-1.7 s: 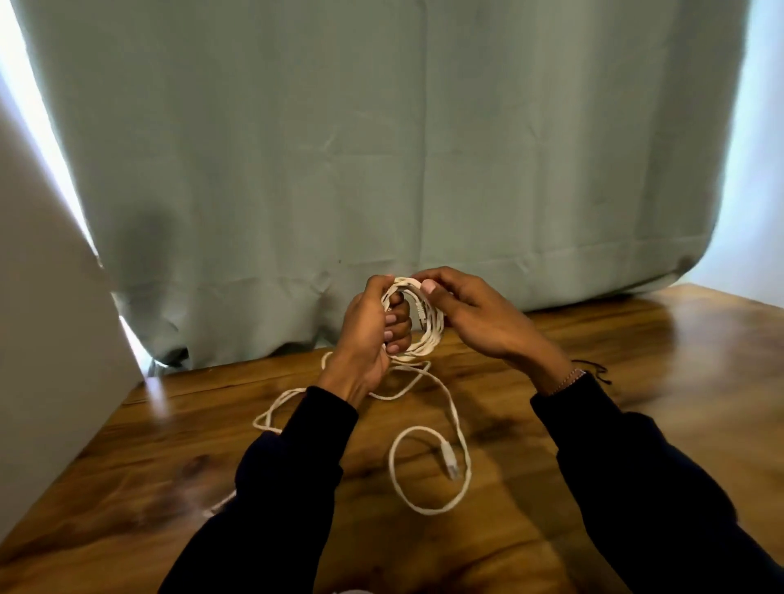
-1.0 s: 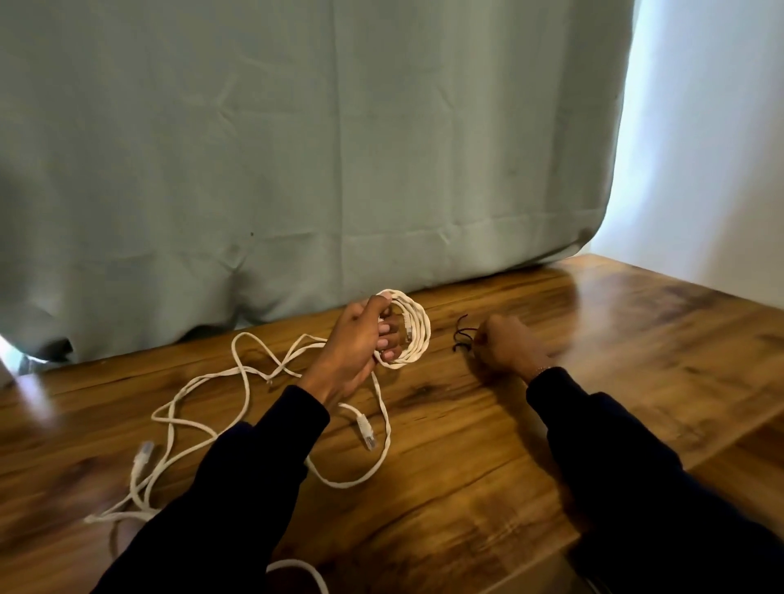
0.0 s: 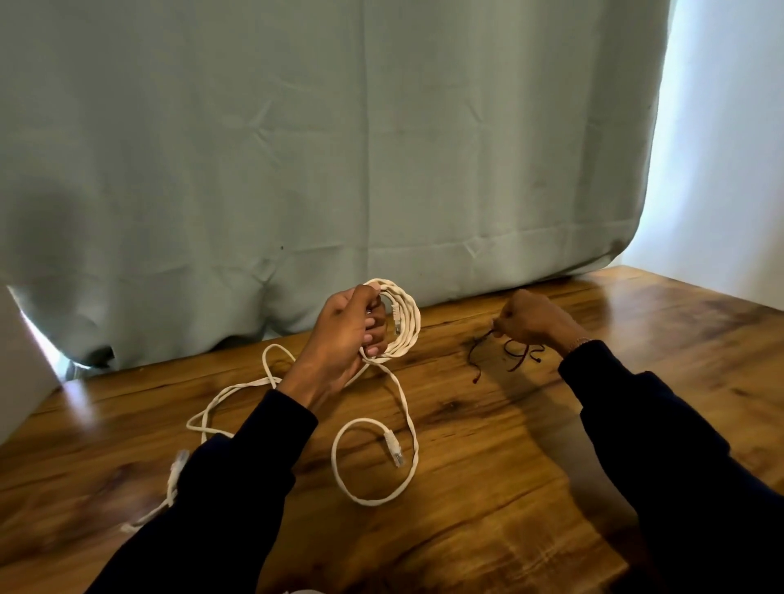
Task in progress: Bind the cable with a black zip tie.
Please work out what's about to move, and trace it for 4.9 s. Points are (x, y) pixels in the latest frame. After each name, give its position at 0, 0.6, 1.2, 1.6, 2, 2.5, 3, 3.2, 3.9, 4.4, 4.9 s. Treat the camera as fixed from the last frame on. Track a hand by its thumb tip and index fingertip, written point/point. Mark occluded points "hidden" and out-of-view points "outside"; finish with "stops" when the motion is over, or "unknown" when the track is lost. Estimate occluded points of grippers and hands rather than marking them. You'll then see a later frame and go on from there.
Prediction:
coiled white cable: (391, 320) (350, 308) (276, 284) (274, 283) (277, 285) (272, 281) (269, 280) (269, 290) (265, 282) (266, 284) (273, 297)
black zip tie: (495, 331) (366, 270) (276, 256) (283, 267) (274, 259) (268, 258) (267, 261) (256, 259) (264, 276) (262, 264) (258, 268)
black zip tie: (473, 356) (456, 344) stops
left hand: (376, 288)/(377, 311) (330, 276)/(334, 299) (261, 247)/(278, 270) (249, 247)/(273, 268) (257, 247)/(274, 273) (250, 244)/(264, 273) (239, 246)/(260, 279) (230, 256)/(264, 275) (223, 244)/(245, 243) (229, 250)/(251, 261) (248, 252)/(257, 257)
right hand: (489, 323)/(500, 334) (357, 240)/(369, 253) (272, 228)/(295, 235) (266, 248)/(283, 240) (268, 250)/(283, 242) (269, 253)/(280, 246) (274, 267)/(269, 252) (268, 273)/(265, 260) (265, 280)/(259, 260) stops

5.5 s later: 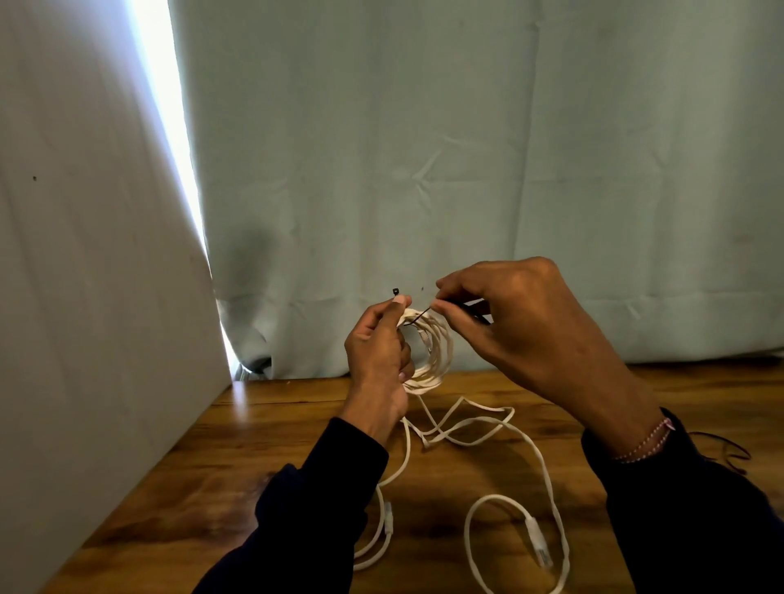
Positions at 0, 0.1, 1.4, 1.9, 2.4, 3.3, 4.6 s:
coiled white cable: (424, 350) (421, 351) (428, 351) (435, 340) (437, 341) (434, 341) (451, 369)
black zip tie: (418, 317) (417, 317) (439, 332) (435, 326) (434, 328) (441, 327) (464, 303)
left hand: (401, 299)/(410, 298) (398, 301)/(406, 300) (415, 292)/(427, 298) (417, 278)/(427, 283) (416, 275)/(432, 278) (422, 276)/(436, 276) (461, 310)/(473, 320)
right hand: (436, 309)/(436, 297) (437, 305)/(438, 293) (443, 274)/(430, 255) (442, 293)/(432, 272) (442, 296)/(429, 273) (445, 298)/(430, 276) (466, 274)/(458, 291)

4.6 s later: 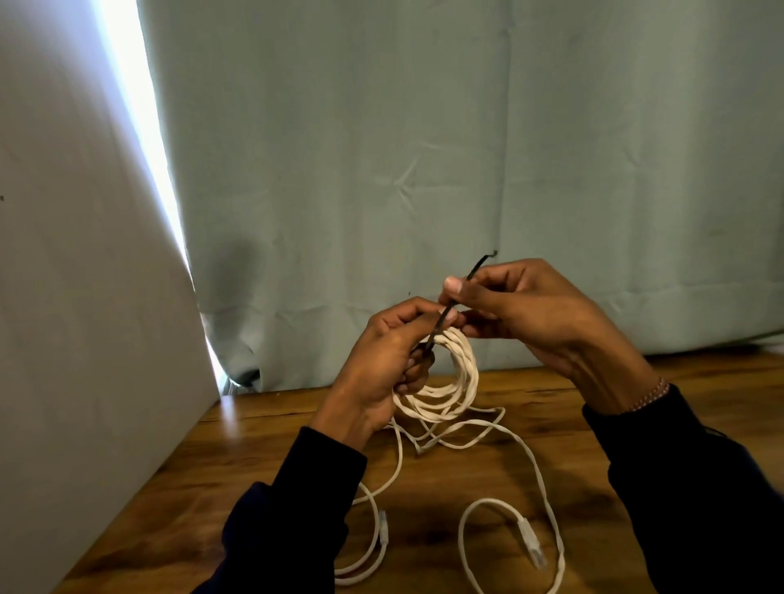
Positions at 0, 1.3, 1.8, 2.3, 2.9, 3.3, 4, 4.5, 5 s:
coiled white cable: (439, 374) (447, 364) (450, 365) (442, 358) (443, 359) (451, 361) (433, 356) (424, 344) (409, 339)
black zip tie: (448, 307) (474, 286) (451, 310) (442, 319) (447, 314) (455, 315) (436, 320) (437, 309) (433, 331)
left hand: (445, 314)/(458, 324) (448, 311)/(447, 328) (438, 309)/(447, 332) (431, 305)/(436, 319) (431, 300)/(438, 319) (450, 305)/(453, 322) (425, 307)/(427, 318) (404, 294)/(417, 304) (409, 296)/(413, 301)
right hand: (448, 279)/(442, 296) (449, 288)/(450, 305) (452, 283)/(466, 296) (442, 283)/(447, 291) (447, 278)/(452, 280) (456, 275)/(468, 285) (430, 284)/(444, 295) (417, 313)/(422, 303) (428, 334)/(417, 315)

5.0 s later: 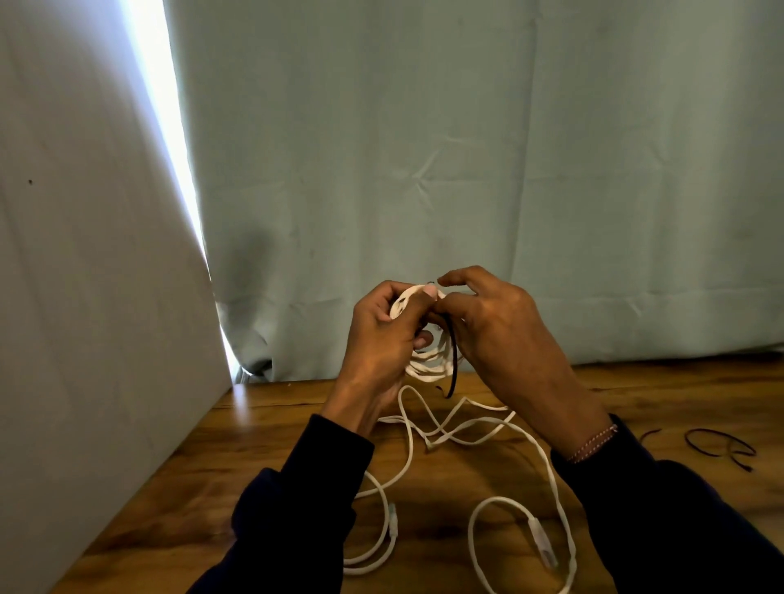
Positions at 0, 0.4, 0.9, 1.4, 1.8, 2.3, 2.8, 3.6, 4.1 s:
coiled white cable: (425, 333) (417, 329) (443, 341) (450, 340) (447, 337) (445, 339) (427, 332) (438, 340) (449, 342)
black zip tie: (450, 326) (425, 320) (447, 327) (452, 318) (455, 317) (463, 295) (431, 293) (435, 296) (442, 310)
left hand: (426, 289)/(431, 295) (414, 287)/(419, 289) (441, 298)/(447, 295) (452, 301)/(442, 281) (446, 299)/(433, 285) (441, 300)/(437, 285) (412, 293)/(424, 285) (427, 296)/(437, 290) (434, 320)/(448, 289)
right hand: (444, 328)/(433, 310) (436, 326)/(413, 301) (436, 318)/(459, 281) (446, 307)/(444, 276) (449, 288)/(449, 264) (456, 278)/(458, 272) (426, 297)/(420, 287) (423, 309)/(443, 282) (443, 308)/(449, 283)

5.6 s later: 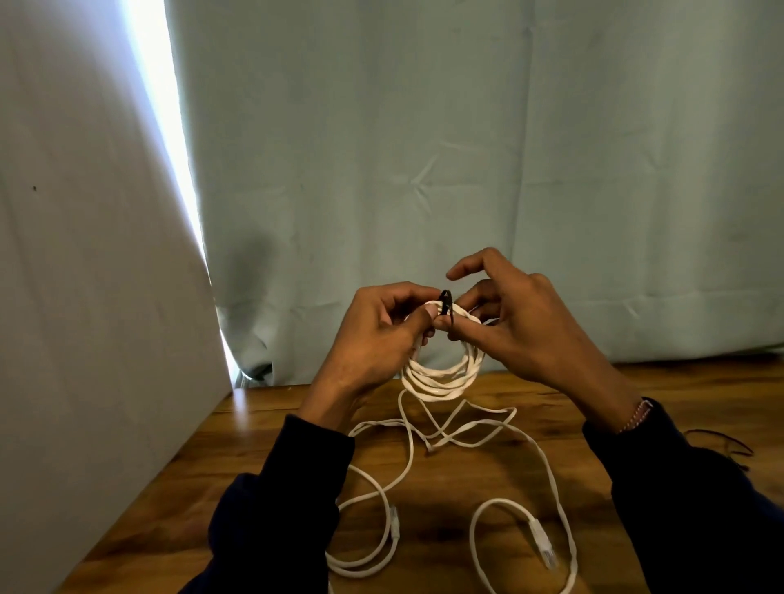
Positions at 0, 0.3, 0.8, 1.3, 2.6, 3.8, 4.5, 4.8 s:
coiled white cable: (442, 350) (441, 355) (450, 361) (432, 340) stops
black zip tie: (447, 304) (450, 310) (454, 312) (432, 297) (435, 299) (429, 288) (438, 292) (436, 291)
left hand: (431, 306)/(444, 295) (437, 309)/(449, 296) (444, 314)/(450, 309) (421, 295)/(423, 283) (433, 304)/(433, 296) (421, 301)/(428, 285) (431, 302)/(439, 287) (427, 304)/(438, 289)
right hand: (437, 318)/(448, 274) (457, 289)/(451, 285) (456, 287)/(455, 290) (441, 308)/(440, 302) (434, 328)/(442, 290) (453, 281)/(433, 273) (449, 276)/(456, 253) (451, 274)/(454, 252)

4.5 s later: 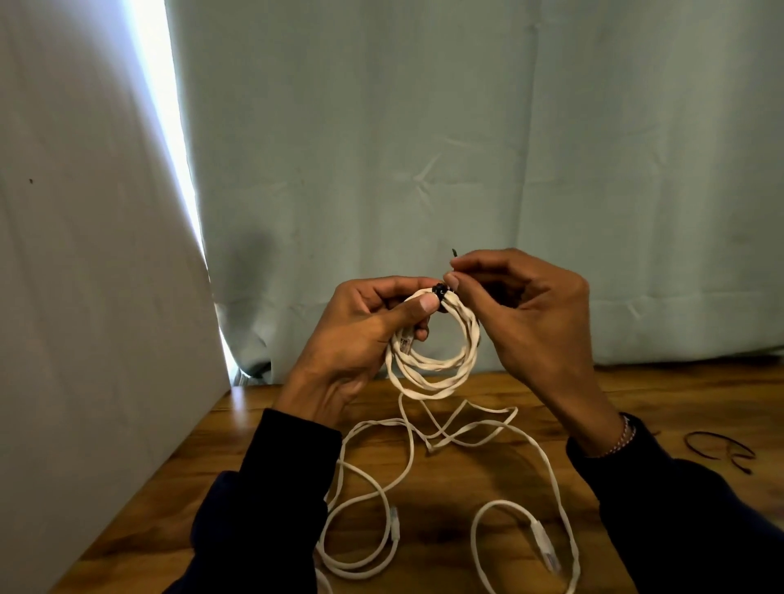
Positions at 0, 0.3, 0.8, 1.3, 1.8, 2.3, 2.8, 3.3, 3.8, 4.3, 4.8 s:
coiled white cable: (434, 343) (432, 343) (425, 341) (426, 336) (426, 335) (425, 338) (434, 337) (440, 342) (445, 345) (452, 355) (445, 348)
black zip tie: (442, 291) (441, 290) (433, 289) (436, 290) (438, 288) (439, 292) (451, 292) (461, 301) (463, 303) (473, 314) (462, 307)
left hand: (435, 301)/(443, 286) (431, 303)/(442, 288) (425, 301)/(436, 288) (427, 296)/(435, 287) (427, 295)/(436, 286) (430, 296)/(434, 282) (440, 297)/(444, 281) (451, 305)/(455, 286) (450, 304)/(458, 286) (464, 316)/(471, 297) (453, 310)/(462, 293)
right hand: (454, 275)/(461, 252) (455, 273)/(459, 250) (455, 288)/(444, 271) (452, 295)/(450, 279) (449, 297)/(451, 281) (455, 295)/(457, 258) (474, 296)/(464, 290) (473, 303)/(470, 308) (477, 306)/(471, 311) (491, 321)/(478, 326) (474, 311)/(467, 315)

